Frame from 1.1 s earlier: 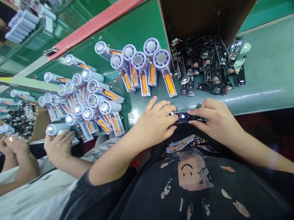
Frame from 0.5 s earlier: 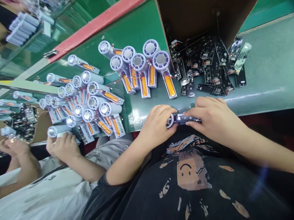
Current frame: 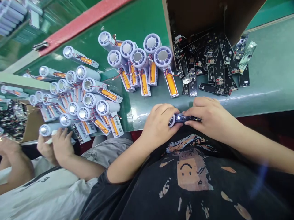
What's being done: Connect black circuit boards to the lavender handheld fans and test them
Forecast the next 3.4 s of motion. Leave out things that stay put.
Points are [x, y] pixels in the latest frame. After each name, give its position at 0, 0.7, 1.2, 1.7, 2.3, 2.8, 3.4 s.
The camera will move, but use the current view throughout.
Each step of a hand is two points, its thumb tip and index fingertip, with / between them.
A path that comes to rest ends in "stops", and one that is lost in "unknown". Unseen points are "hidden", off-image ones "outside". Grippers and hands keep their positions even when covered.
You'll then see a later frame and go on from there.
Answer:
lavender fan with black circuit board: [178, 119] [184, 118] [186, 118] [188, 121] outside stops
lavender fan with orange battery: [167, 68] [167, 68] [167, 68] [167, 68] [169, 69] [181, 103] [179, 101]
black circuit board: hidden hidden hidden hidden hidden [225, 80] [170, 112]
left hand: [180, 121]/[178, 114] [183, 119]/[180, 115] [184, 119]/[183, 115] [182, 127]/[178, 103] [173, 89]/[178, 87] [199, 120]/[200, 122] [159, 115]/[162, 111]
right hand: [186, 121]/[184, 118] [203, 119]/[199, 109] [202, 118]/[200, 117] [205, 123]/[205, 116] [274, 67]/outside [227, 76]/[221, 75] [187, 125]/[179, 123]

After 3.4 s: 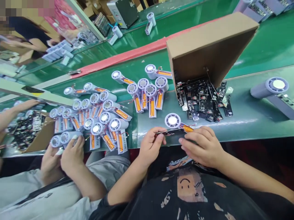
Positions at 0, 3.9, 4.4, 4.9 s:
lavender fan with orange battery: [179, 125] [188, 118] [190, 119] [191, 120]
black circuit board: [172, 133] [156, 128] stops
lavender fan with orange battery: hidden hidden [116, 98] [81, 113]
right hand: [185, 144]/[179, 143] [199, 129]/[193, 123] [197, 129]/[193, 123] [198, 132]/[198, 122]

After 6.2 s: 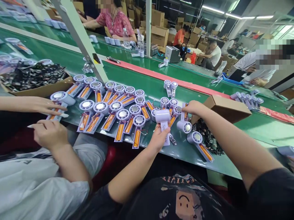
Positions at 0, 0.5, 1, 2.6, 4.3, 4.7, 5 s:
lavender fan with orange battery: [163, 121] [169, 119] [174, 116] hidden [177, 122] stops
lavender fan with orange battery: [185, 122] [184, 125] [184, 127] [193, 125] stops
left hand: [170, 127]/[169, 124] [174, 123]/[173, 120] [180, 119]/[179, 116] unknown

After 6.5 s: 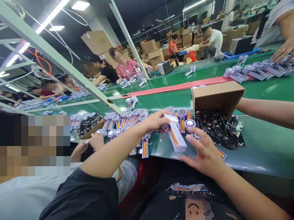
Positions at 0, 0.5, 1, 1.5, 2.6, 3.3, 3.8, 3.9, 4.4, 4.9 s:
lavender fan with orange battery: [174, 131] [178, 136] [162, 117] [165, 119] [163, 117] [163, 117] [163, 117] [163, 117] [163, 117] hidden
lavender fan with orange battery: [156, 125] [156, 125] [156, 125] [156, 125] [156, 123] [149, 115] [177, 139] [182, 127] [149, 107] [163, 118]
left hand: [170, 121]/[172, 115] [171, 150]/[169, 133] [167, 119]/[159, 114] [168, 119]/[166, 116] [156, 128]/[156, 116] [148, 124]/[149, 112] [160, 139]/[162, 123] [165, 138]/[164, 127] [155, 111]/[153, 111] [162, 116]/[159, 115]
right hand: [182, 153]/[183, 137] [203, 147]/[201, 129] [205, 146]/[202, 135] [203, 147]/[200, 137] [197, 144]/[195, 136] [200, 143]/[198, 134] [186, 154]/[181, 145] [185, 145]/[184, 136] [186, 161]/[178, 150] [197, 165]/[187, 157]

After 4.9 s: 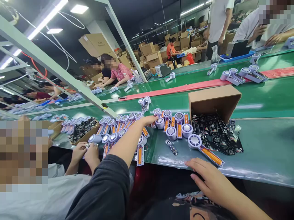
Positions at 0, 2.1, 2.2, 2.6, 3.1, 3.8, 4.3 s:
lavender fan with orange battery: [139, 126] [139, 126] [139, 126] [139, 126] [142, 126] [167, 139] [164, 127]
right hand: [194, 174]/[183, 165] [202, 181]/[195, 174] [204, 183]/[196, 177] [195, 187]/[187, 180] [211, 198]/[203, 189] [172, 172]/[170, 163] [189, 141]/[190, 126]

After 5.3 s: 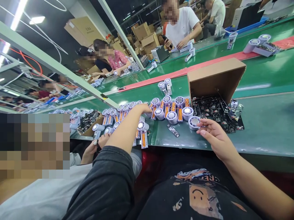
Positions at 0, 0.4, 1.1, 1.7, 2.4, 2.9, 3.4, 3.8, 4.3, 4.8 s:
lavender fan with orange battery: [143, 131] [143, 131] [145, 127] [148, 125] [153, 126] [158, 134] stops
lavender fan with orange battery: [137, 121] [137, 121] [137, 121] [137, 121] [144, 122] [151, 126] stops
lavender fan with orange battery: [128, 129] [128, 129] [128, 129] [128, 129] [128, 129] [128, 129] [128, 129] [128, 129] [135, 128] [146, 131]
left hand: [152, 111]/[150, 109] [146, 110]/[142, 106] [146, 131]/[138, 125] [150, 129]/[145, 125] [156, 131]/[151, 130] [159, 139]/[157, 135] [163, 136]/[157, 132] [143, 131]/[138, 123] [139, 131]/[130, 127] [124, 129]/[118, 123]
right hand: [200, 130]/[199, 121] [199, 129]/[198, 121] [194, 134]/[193, 126] [190, 135]/[189, 129] [187, 136]/[186, 131] [186, 136]/[185, 132] [187, 138]/[186, 134] [174, 155]/[168, 150] [175, 159]/[169, 155] [175, 161]/[169, 157]

